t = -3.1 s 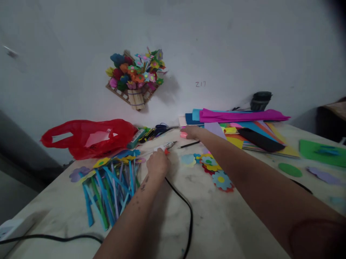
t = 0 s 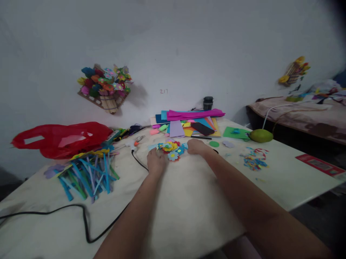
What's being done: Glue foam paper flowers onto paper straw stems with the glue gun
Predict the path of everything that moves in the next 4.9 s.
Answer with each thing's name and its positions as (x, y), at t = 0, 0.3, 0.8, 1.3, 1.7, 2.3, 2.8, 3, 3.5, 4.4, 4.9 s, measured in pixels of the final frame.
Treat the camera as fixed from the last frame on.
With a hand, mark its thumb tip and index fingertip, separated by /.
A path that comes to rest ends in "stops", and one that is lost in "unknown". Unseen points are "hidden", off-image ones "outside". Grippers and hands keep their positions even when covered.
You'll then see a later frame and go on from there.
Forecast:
left hand: (162, 154)/(157, 148) (161, 155)/(156, 149) (157, 160)/(152, 153) (158, 161)/(153, 154) (157, 162)/(153, 155) (156, 162)/(151, 155) (161, 160)/(152, 155) (161, 153)/(152, 150) (163, 147)/(157, 144) (163, 146)/(159, 143) (154, 144)/(154, 143)
right hand: (190, 150)/(189, 148) (188, 154)/(187, 150) (193, 151)/(193, 154) (207, 142)/(205, 141) (203, 140)/(205, 141) (196, 146)/(192, 142) (193, 143)/(192, 141) (185, 145)/(187, 140) (182, 147)/(184, 142) (176, 145)/(175, 144) (177, 144)/(176, 142)

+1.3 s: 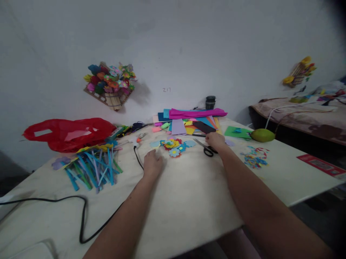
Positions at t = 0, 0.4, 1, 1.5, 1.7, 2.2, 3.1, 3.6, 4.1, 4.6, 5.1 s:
left hand: (160, 157)/(155, 150) (159, 158)/(155, 151) (158, 157)/(153, 151) (163, 156)/(154, 151) (163, 150)/(154, 147) (165, 144)/(159, 141) (165, 143)/(161, 140) (157, 140)/(156, 139) (154, 141)/(156, 138) (175, 164)/(169, 141) (182, 150)/(176, 136)
right hand: (208, 140)/(207, 140) (205, 138)/(206, 139) (198, 144)/(193, 140) (194, 141)/(194, 139) (187, 143)/(188, 138) (183, 145)/(186, 139) (178, 142)/(177, 141) (178, 141)/(178, 139) (178, 139)/(177, 138) (180, 135)/(181, 136) (183, 135)/(184, 130)

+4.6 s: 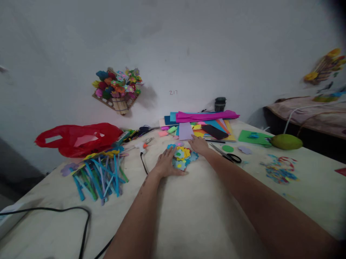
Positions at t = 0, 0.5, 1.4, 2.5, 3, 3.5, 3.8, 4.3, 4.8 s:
lavender paper sheet: (185, 131) (186, 130) (183, 131) (201, 129) (208, 132) (216, 136) (188, 142) (195, 176) (193, 176)
pile of colorful foam flowers: (182, 156) (185, 149) (183, 149) stops
left hand: (184, 175)/(177, 148) (191, 158)/(184, 142) (190, 157)/(177, 143) (187, 160)/(174, 146) (187, 157)/(189, 163) (185, 160)/(186, 164) (177, 156)/(179, 157) (180, 172)/(173, 164) (168, 169)/(165, 167)
right hand: (189, 141)/(189, 141) (191, 140)/(193, 135) (188, 144)/(189, 137) (208, 131)/(213, 122) unknown

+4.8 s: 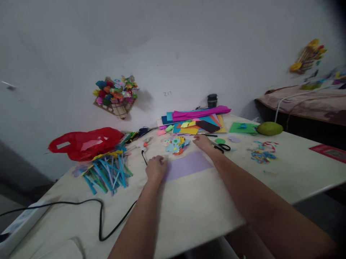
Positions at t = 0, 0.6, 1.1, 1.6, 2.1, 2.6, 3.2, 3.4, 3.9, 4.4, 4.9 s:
bright blue foam flower: hidden hidden hidden hidden hidden hidden hidden hidden (178, 141) (178, 141) (180, 133)
left hand: (166, 161)/(164, 160) (171, 160)/(171, 160) (178, 160)/(178, 157) stops

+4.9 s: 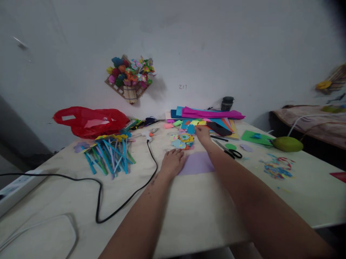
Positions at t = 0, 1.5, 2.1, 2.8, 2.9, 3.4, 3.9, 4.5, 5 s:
bright blue foam flower: (191, 129) (175, 145) (180, 135) (175, 144) (175, 145) (183, 139) (230, 132) (237, 145) (237, 147)
left hand: (186, 156)/(186, 153) (171, 143)/(172, 150) (173, 145)/(172, 150) (172, 143)/(172, 148) (174, 145)/(172, 150) (178, 146)/(177, 149) (180, 147)/(178, 150) (180, 148)/(178, 151) (174, 148)/(174, 149)
right hand: (195, 128)/(194, 130) (174, 142)/(181, 146) (180, 132)/(184, 136) (175, 142)/(179, 142) (174, 143)/(177, 141) (181, 136)/(185, 138) (229, 131)/(232, 132) (238, 142)/(238, 142) (196, 138)/(193, 135)

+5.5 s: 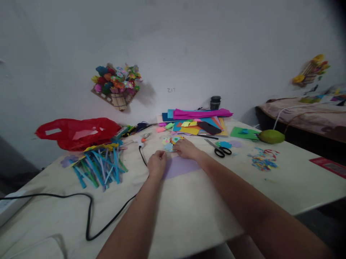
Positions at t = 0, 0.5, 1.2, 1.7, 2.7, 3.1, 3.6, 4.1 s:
pale blue foam flower: (169, 147) (167, 143) (164, 149) (163, 150) (173, 133) (175, 137) (178, 138) (179, 139)
left hand: (165, 153)/(165, 154) (165, 153)/(164, 154) (165, 154)/(165, 154) (160, 154)/(160, 150) (159, 153)/(158, 150) (161, 154)/(160, 150) (165, 154)/(164, 153) unknown
right hand: (178, 151)/(173, 151) (177, 140)/(175, 138) unknown

